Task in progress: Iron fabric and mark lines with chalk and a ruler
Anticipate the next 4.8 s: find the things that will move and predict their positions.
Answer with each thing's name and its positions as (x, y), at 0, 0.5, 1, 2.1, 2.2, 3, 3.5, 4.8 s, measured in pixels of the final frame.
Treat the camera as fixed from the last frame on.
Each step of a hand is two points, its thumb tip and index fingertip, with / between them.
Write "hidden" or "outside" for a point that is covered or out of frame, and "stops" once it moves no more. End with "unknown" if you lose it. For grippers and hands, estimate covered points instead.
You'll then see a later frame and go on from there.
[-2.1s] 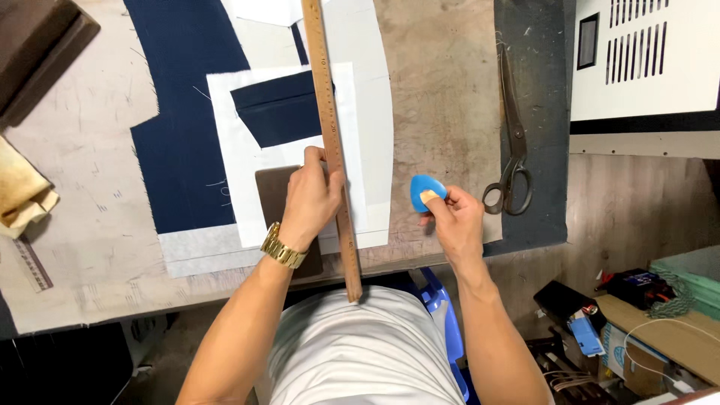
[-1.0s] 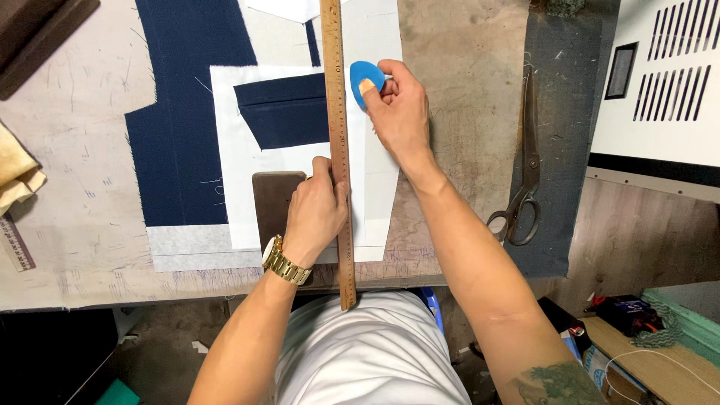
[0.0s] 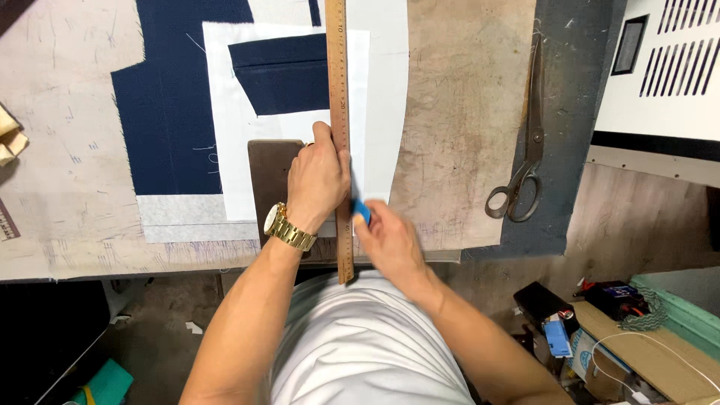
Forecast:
wooden ruler: (340, 115) (206, 42) (153, 64) (153, 59) (152, 60) (153, 62) (148, 61) (162, 184)
blue tailor's chalk: (360, 211) (430, 227) (435, 225) (429, 220) (430, 219) (424, 229) (357, 234) (278, 257)
flat brown metal weight block: (273, 191) (273, 191) (273, 191) (273, 191) (273, 191) (273, 191) (273, 191) (321, 230)
left hand: (341, 154)/(332, 144) (180, 108)/(185, 73) (159, 63)/(166, 50) (160, 58)/(167, 48) (159, 58)/(166, 47) (161, 58)/(169, 48) (159, 59)/(164, 49) (144, 190)/(146, 176)
right hand: (356, 220)/(358, 209) (429, 235)/(430, 229) (436, 227)/(434, 228) (426, 219)/(425, 221) (427, 219)/(425, 222) (419, 230)/(419, 231) (352, 233)/(349, 234) (272, 261)/(279, 250)

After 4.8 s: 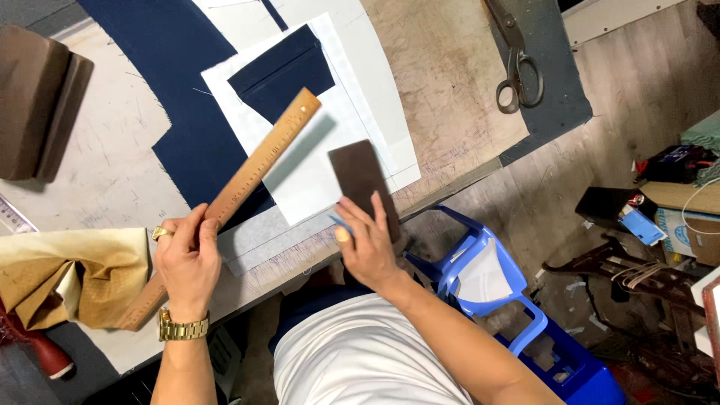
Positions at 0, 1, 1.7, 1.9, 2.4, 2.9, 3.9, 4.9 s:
wooden ruler: (223, 208) (179, 112) (179, 114) (179, 113) (171, 109) (171, 109) (176, 114) (175, 114)
blue tailor's chalk: (341, 224) (457, 145) (453, 145) stops
flat brown metal weight block: (364, 189) (479, 126) stops
left hand: (212, 218)/(208, 208) (176, 109)/(178, 100) (179, 108)/(180, 99) (179, 108)/(180, 99) (177, 104)/(175, 93) (178, 103)/(175, 92) (182, 109)/(179, 100) (183, 109)/(177, 103)
right hand: (338, 228)/(338, 219) (451, 149)/(454, 139) (451, 145)/(444, 144) (451, 143)/(444, 144) (447, 148)/(454, 132) stops

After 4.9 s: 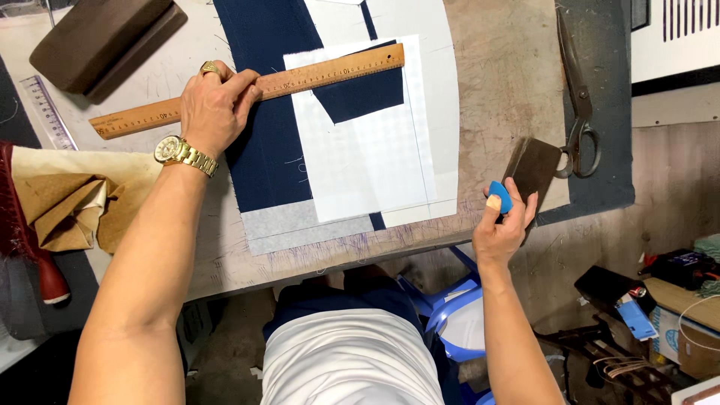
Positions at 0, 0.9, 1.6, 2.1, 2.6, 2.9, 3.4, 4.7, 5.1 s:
wooden ruler: (250, 90) (290, 224) stops
blue tailor's chalk: (501, 197) (464, 258) (366, 232) (363, 231) (351, 230) stops
left hand: (259, 88)/(255, 80) (296, 220)/(298, 212) stops
right hand: (495, 197)/(505, 183) (461, 258)/(452, 258) (362, 234)/(364, 232) (358, 233)/(360, 234) (347, 233)/(350, 236) stops

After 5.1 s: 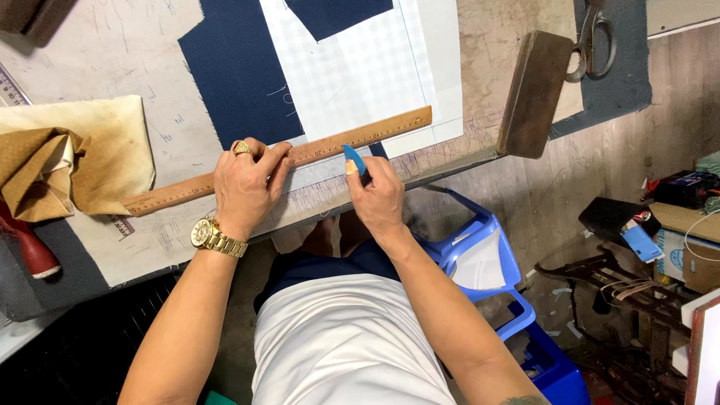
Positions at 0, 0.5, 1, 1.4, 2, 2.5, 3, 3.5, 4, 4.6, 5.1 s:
wooden ruler: (279, 160) (279, 159) (280, 159) (280, 159) (270, 93) (297, 71) (294, 65) (294, 64) (294, 61) (252, 103) (378, 189)
blue tailor's chalk: (354, 159) (352, 158) (350, 160) (349, 160) (385, 151) (384, 71) outside outside outside (443, 174) (499, 82)
left hand: (288, 156)/(289, 148) (287, 156)/(288, 148) (287, 156)/(288, 148) (287, 156)/(288, 148) (280, 116)/(270, 107) (303, 98)/(295, 88) (305, 93)/(296, 89) (307, 96)/(295, 90) (303, 95)/(294, 90) (262, 112)/(253, 110) (387, 187)/(372, 178)
right hand: (351, 164)/(354, 171) (349, 163)/(352, 170) (347, 164)/(351, 172) (347, 164)/(350, 172) (386, 160)/(388, 169) (382, 75)/(386, 82) outside outside outside (444, 179)/(454, 166) (499, 84)/(498, 87)

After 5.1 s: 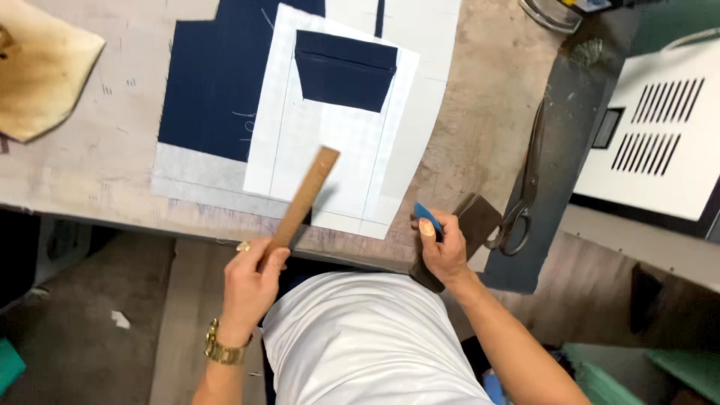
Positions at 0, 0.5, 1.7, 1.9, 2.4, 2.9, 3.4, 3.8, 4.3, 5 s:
wooden ruler: (277, 247) (319, 301) (322, 320) (322, 318) (321, 317) (324, 310) (323, 309) (246, 303) (228, 308) (224, 308)
blue tailor's chalk: (426, 217) (374, 248) (380, 188) (379, 188) (362, 193) (381, 182) (374, 188) (357, 167) (276, 160) (278, 167)
left hand: (286, 250)/(278, 234) (333, 283)/(325, 264) (342, 277)/(330, 254) (342, 276)/(330, 254) (341, 276)/(330, 255) (345, 268)/(333, 247) (344, 269)/(333, 247) (260, 260)/(246, 239) (250, 261)/(236, 238) (246, 259)/(232, 236)
right hand: (424, 219)/(424, 220) (376, 258)/(376, 248) (383, 195)/(383, 192) (383, 195)/(383, 191) (368, 200)/(368, 198) (387, 188)/(385, 183) (378, 193)/(378, 190) (363, 175)/(360, 170) (281, 169)/(281, 163) (279, 171)/(287, 168)

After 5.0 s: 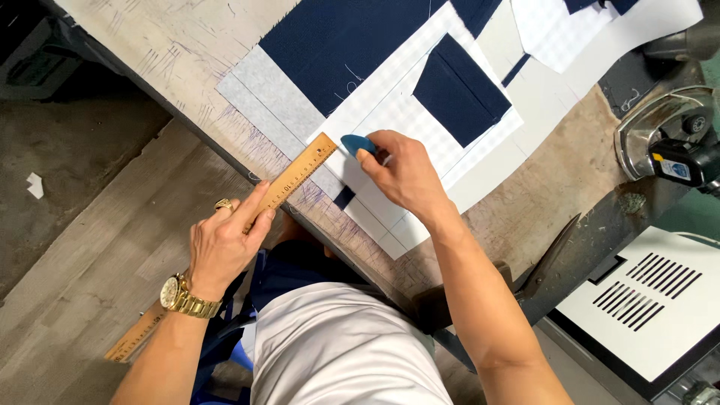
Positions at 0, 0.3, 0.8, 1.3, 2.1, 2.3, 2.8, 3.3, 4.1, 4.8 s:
wooden ruler: (222, 247) (233, 235) (234, 235) (203, 130) (346, 147) (353, 146) (358, 148) (356, 145) (355, 146) (347, 142)
blue tailor's chalk: (358, 145) (362, 131) (351, 125) (478, 194) (446, 270) (447, 269) (448, 269) (445, 267) (446, 268) (450, 263)
left hand: (269, 212)/(269, 182) (277, 205)/(277, 176) (277, 206)/(277, 176) (205, 116)/(203, 115) (388, 198)/(358, 150) (384, 194)/(348, 143) (382, 193)/(343, 138) stops
right hand: (358, 150)/(363, 151) (360, 139)/(361, 136) (353, 137)/(353, 132) (469, 194)/(471, 200) (440, 270)/(442, 265) (441, 268)/(443, 266) (443, 269)/(446, 269) (441, 268)/(444, 268) (441, 268)/(444, 268) (443, 260)/(442, 255)

